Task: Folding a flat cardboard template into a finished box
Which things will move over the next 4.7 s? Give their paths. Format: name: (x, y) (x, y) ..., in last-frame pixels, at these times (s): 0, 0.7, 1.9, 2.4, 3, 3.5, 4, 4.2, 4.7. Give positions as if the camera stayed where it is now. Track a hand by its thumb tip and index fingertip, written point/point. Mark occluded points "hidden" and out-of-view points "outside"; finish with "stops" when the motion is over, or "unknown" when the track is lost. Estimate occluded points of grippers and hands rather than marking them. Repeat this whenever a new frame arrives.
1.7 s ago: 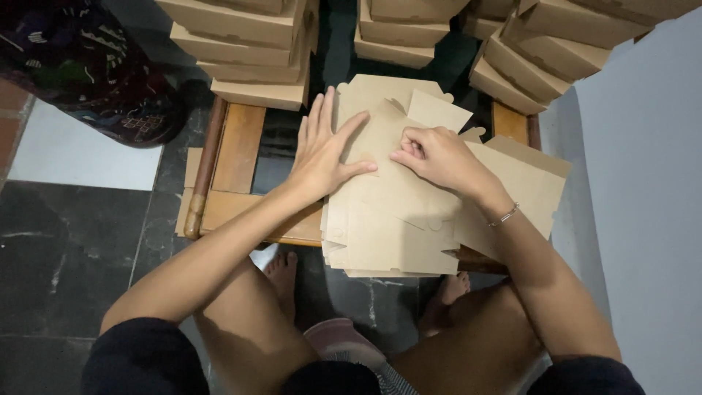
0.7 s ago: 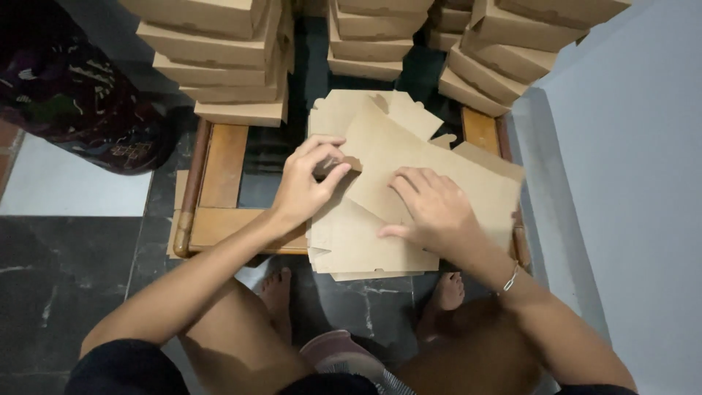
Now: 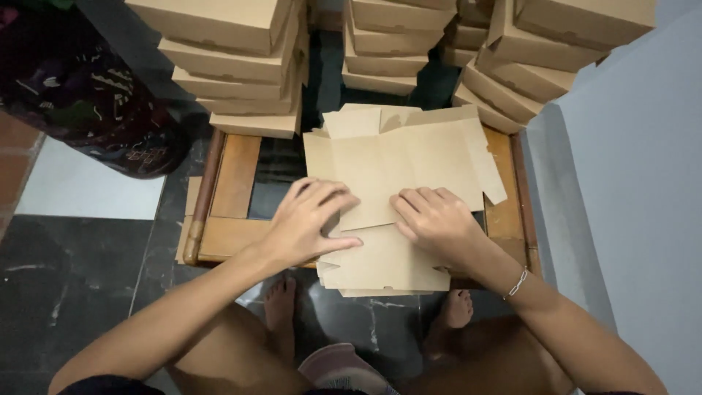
left hand: (358, 244)/(355, 202) (364, 224)/(363, 192) (364, 198)/(358, 200) (359, 188)/(363, 179) (360, 189)/(360, 193) (356, 195)/(356, 200) (355, 224)/(356, 196) (354, 226)/(355, 196) (352, 220)/(346, 205)
right hand: (399, 213)/(401, 202) (376, 214)/(378, 200) (385, 195)/(384, 198) (385, 191)/(386, 180) (384, 193)/(391, 163) (402, 199)/(405, 158) (380, 200)/(387, 156) (367, 204)/(372, 157) (356, 205)/(352, 158)

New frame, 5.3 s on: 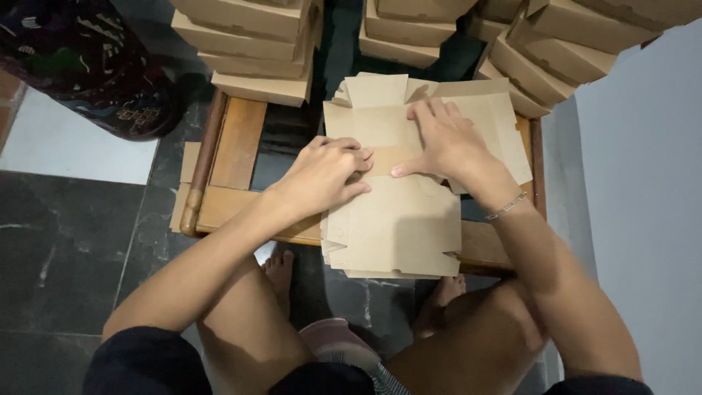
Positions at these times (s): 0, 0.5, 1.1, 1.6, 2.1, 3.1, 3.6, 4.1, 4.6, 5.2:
flat brown cardboard box template: (419, 136) (419, 138) (417, 135) (417, 135) (417, 137) (416, 130) (416, 137) (417, 137) (408, 125) (405, 129)
left hand: (367, 191)/(366, 173) (367, 193)/(365, 175) (367, 196)/(364, 177) (368, 198)/(367, 172) (372, 194)/(367, 170) (397, 165)/(385, 134) (360, 175)/(332, 132) (388, 179)/(387, 140) (370, 156)/(372, 152) (393, 169)/(380, 172)
right hand: (396, 177)/(412, 119) (412, 174)/(431, 120) (406, 175)/(417, 110) (397, 173)/(413, 113) (365, 177)/(391, 110) (407, 160)/(417, 107) (417, 161)/(423, 120) (421, 211)/(422, 146) (413, 175)/(416, 155) (410, 179)/(414, 170)

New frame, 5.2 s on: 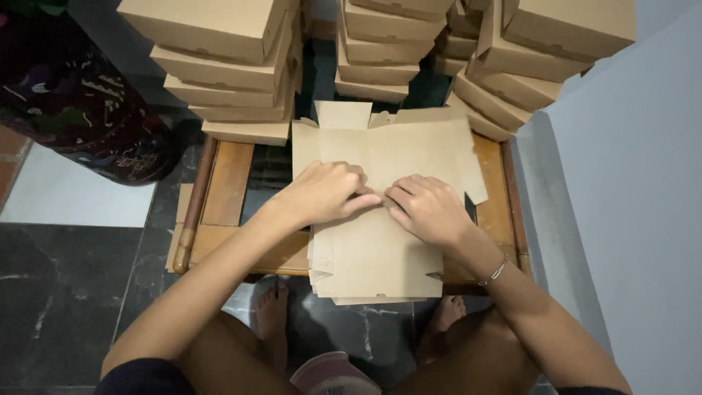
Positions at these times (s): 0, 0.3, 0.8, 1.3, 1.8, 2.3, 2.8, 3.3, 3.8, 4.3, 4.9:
left hand: (372, 198)/(361, 201) (365, 203)/(359, 203) (375, 202)/(370, 194) (378, 187)/(372, 193) (381, 190)/(373, 182) (388, 197)/(373, 180) (403, 203)/(376, 174) (402, 207)/(375, 170) (388, 198)/(365, 177) (373, 194)/(356, 180) (371, 190)/(358, 179)
right hand: (391, 205)/(394, 197) (391, 206)/(391, 195) (390, 192)/(390, 194) (397, 188)/(400, 176) (396, 200)/(409, 187) (405, 205)/(417, 192) (405, 194)/(414, 190) (399, 195)/(414, 187) (397, 193)/(416, 183) (398, 204)/(415, 186) (384, 200)/(400, 179)

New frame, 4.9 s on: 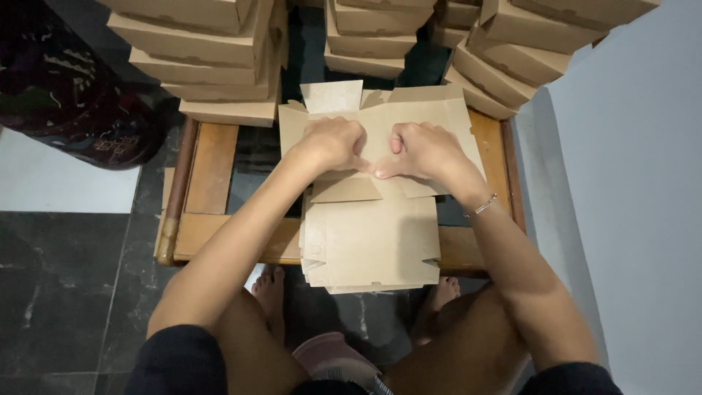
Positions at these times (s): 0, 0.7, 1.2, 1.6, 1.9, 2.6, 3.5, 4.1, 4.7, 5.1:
flat brown cardboard box template: (376, 140) (380, 135) (382, 135) (384, 134) (383, 129) (351, 164) (324, 181) (321, 178) (325, 159) (324, 161)
left hand: (367, 168)/(353, 157) (378, 143)/(358, 140) (372, 153)/(354, 149) (312, 138)/(293, 124) (305, 150)/(298, 118) (269, 192)/(289, 174) (368, 247)/(355, 216) (369, 230)/(353, 227) (365, 210)/(362, 201) (369, 205)/(369, 196)
right hand: (381, 179)/(398, 156) (379, 174)/(408, 154) (412, 184)/(434, 165) (434, 200)/(438, 169) (447, 196)/(435, 175) (432, 203)/(419, 190) (406, 225)/(402, 221) (419, 219)/(413, 215) (391, 202)/(398, 201) (397, 200)/(394, 199)

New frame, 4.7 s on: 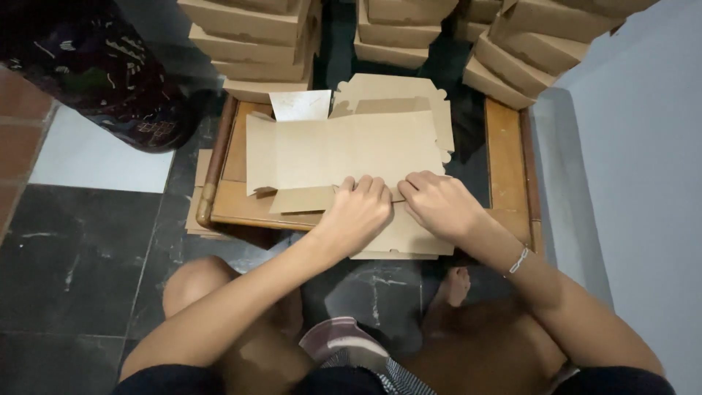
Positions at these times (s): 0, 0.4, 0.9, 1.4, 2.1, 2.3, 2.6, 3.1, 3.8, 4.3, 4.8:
left hand: (380, 202)/(379, 193) (384, 197)/(385, 188) (375, 185)/(378, 183) (374, 182)/(378, 170) (372, 188)/(374, 158) (371, 188)/(375, 159) (371, 188)/(375, 159) (369, 187)/(373, 159) (362, 187)/(369, 160) (361, 190)/(367, 157) (364, 193)/(365, 163)
right hand: (407, 194)/(413, 194) (413, 192)/(409, 192) (405, 181)/(407, 179) (405, 181)/(409, 161) (409, 196)/(415, 158) (410, 196)/(414, 156) (405, 200)/(414, 155) (385, 202)/(399, 156) (371, 200)/(380, 153) (365, 200)/(375, 153) (363, 202)/(374, 158)

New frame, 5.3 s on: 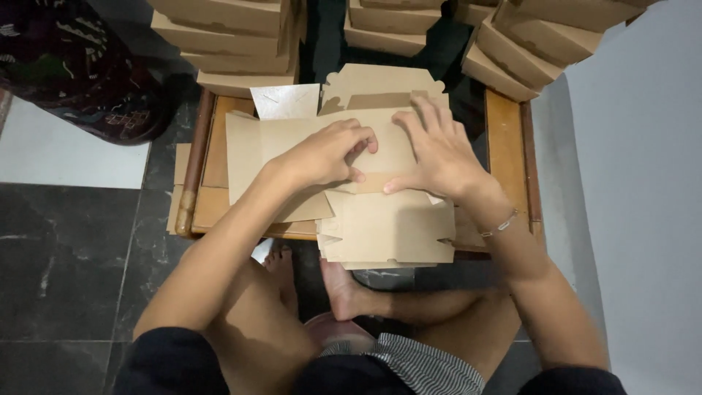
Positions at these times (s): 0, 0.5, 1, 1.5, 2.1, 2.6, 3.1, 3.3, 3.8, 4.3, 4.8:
left hand: (359, 183)/(365, 156) (357, 180)/(367, 152) (357, 179)/(367, 149) (405, 188)/(383, 140) (385, 185)/(370, 138) (361, 187)/(339, 141) (393, 198)/(389, 162) (388, 187)/(391, 177) (400, 192)/(398, 190) (396, 203)/(389, 199) (396, 206)/(391, 198)
right hand: (383, 197)/(396, 119) (414, 189)/(428, 122) (408, 189)/(406, 107) (409, 193)/(408, 115) (407, 188)/(414, 114) (411, 173)/(432, 116) (451, 145)/(443, 134) (444, 171)/(437, 162) (430, 196)/(430, 183) (418, 215)/(420, 200) (418, 213)/(421, 196)

